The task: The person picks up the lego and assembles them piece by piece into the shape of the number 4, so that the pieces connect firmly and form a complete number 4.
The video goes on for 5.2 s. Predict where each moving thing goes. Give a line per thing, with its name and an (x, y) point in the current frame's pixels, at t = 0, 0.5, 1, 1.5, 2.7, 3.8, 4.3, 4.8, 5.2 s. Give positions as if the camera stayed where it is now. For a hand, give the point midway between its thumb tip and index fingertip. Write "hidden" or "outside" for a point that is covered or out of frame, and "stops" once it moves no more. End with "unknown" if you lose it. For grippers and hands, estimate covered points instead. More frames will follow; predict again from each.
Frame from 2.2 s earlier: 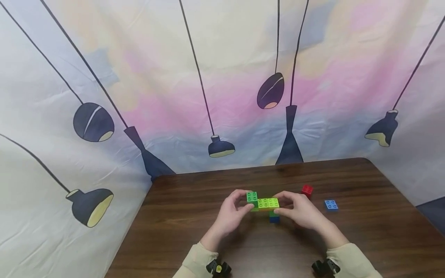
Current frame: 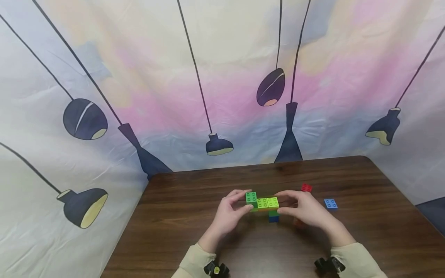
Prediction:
red lego brick: (306, 188) (306, 188) (306, 188) (305, 191) (304, 192) (303, 197) (301, 196) (292, 191) (284, 191)
right hand: (271, 204) (291, 195) (307, 190) (305, 189) (299, 192) (299, 199) (297, 197) (288, 192) (279, 193)

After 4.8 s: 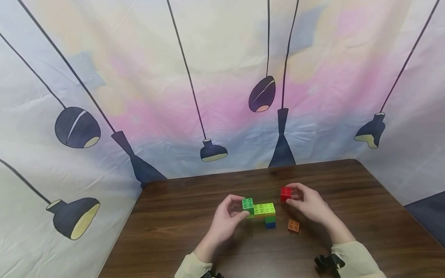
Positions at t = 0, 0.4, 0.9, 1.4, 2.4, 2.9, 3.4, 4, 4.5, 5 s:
red lego brick: (286, 194) (278, 194) (273, 199) (271, 201) stops
right hand: (282, 195) (273, 196) (268, 202) (266, 204) stops

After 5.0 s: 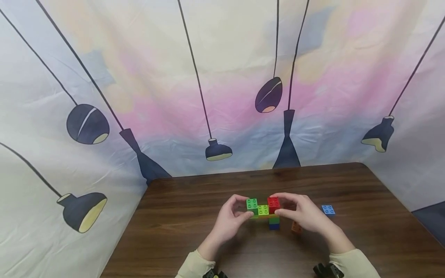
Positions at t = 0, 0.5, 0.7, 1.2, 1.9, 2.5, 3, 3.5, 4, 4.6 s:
light blue lego brick: (328, 210) (328, 210) (328, 210) (328, 210) (328, 210) (328, 209) (327, 209) (326, 207) (315, 196) (277, 191)
right hand: (268, 205) (268, 206) (268, 206) (289, 196) (322, 206) (324, 211) (324, 211) (323, 209) (311, 197) (272, 192)

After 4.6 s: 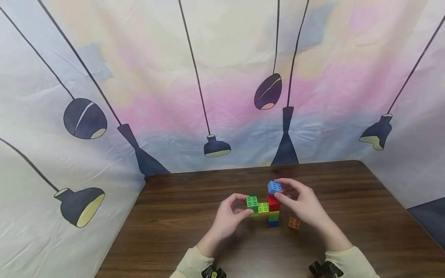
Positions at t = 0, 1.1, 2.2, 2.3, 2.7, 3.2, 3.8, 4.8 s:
light blue lego brick: (275, 188) (256, 199) (254, 203) stops
right hand: (270, 189) (253, 200) (250, 207) (251, 207) (251, 207) (251, 206) (258, 200) (285, 225)

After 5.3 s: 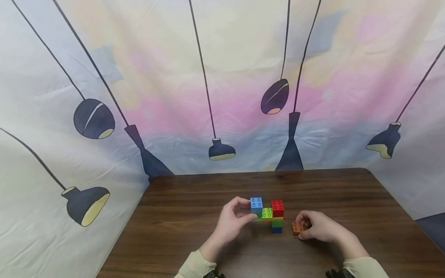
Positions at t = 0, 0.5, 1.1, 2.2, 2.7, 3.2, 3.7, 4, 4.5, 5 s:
orange lego brick: (298, 229) (297, 226) (297, 226) (289, 194) (279, 205) stops
right hand: (294, 232) (293, 230) (293, 229) (282, 197) (273, 206) stops

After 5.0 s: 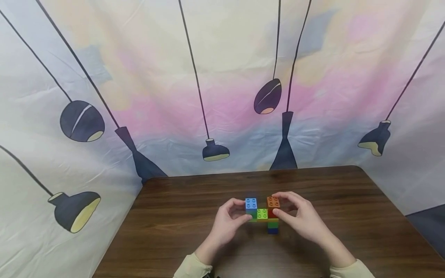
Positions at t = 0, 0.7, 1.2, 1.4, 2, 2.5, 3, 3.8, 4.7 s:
red lego brick: (272, 213) (272, 215) (274, 216) (273, 215) (273, 216) (272, 215) (272, 213) (266, 205) hidden
light blue lego brick: (251, 205) (251, 205) (252, 206) (252, 206) (253, 206) (252, 206) (250, 202) (245, 194) hidden
orange lego brick: (273, 203) (273, 203) (274, 203) (274, 203) (274, 204) (274, 204) (271, 201) (265, 194) hidden
right hand: (268, 204) (267, 202) (267, 204) (267, 204) (267, 204) (268, 208) (266, 225) (262, 222) unknown

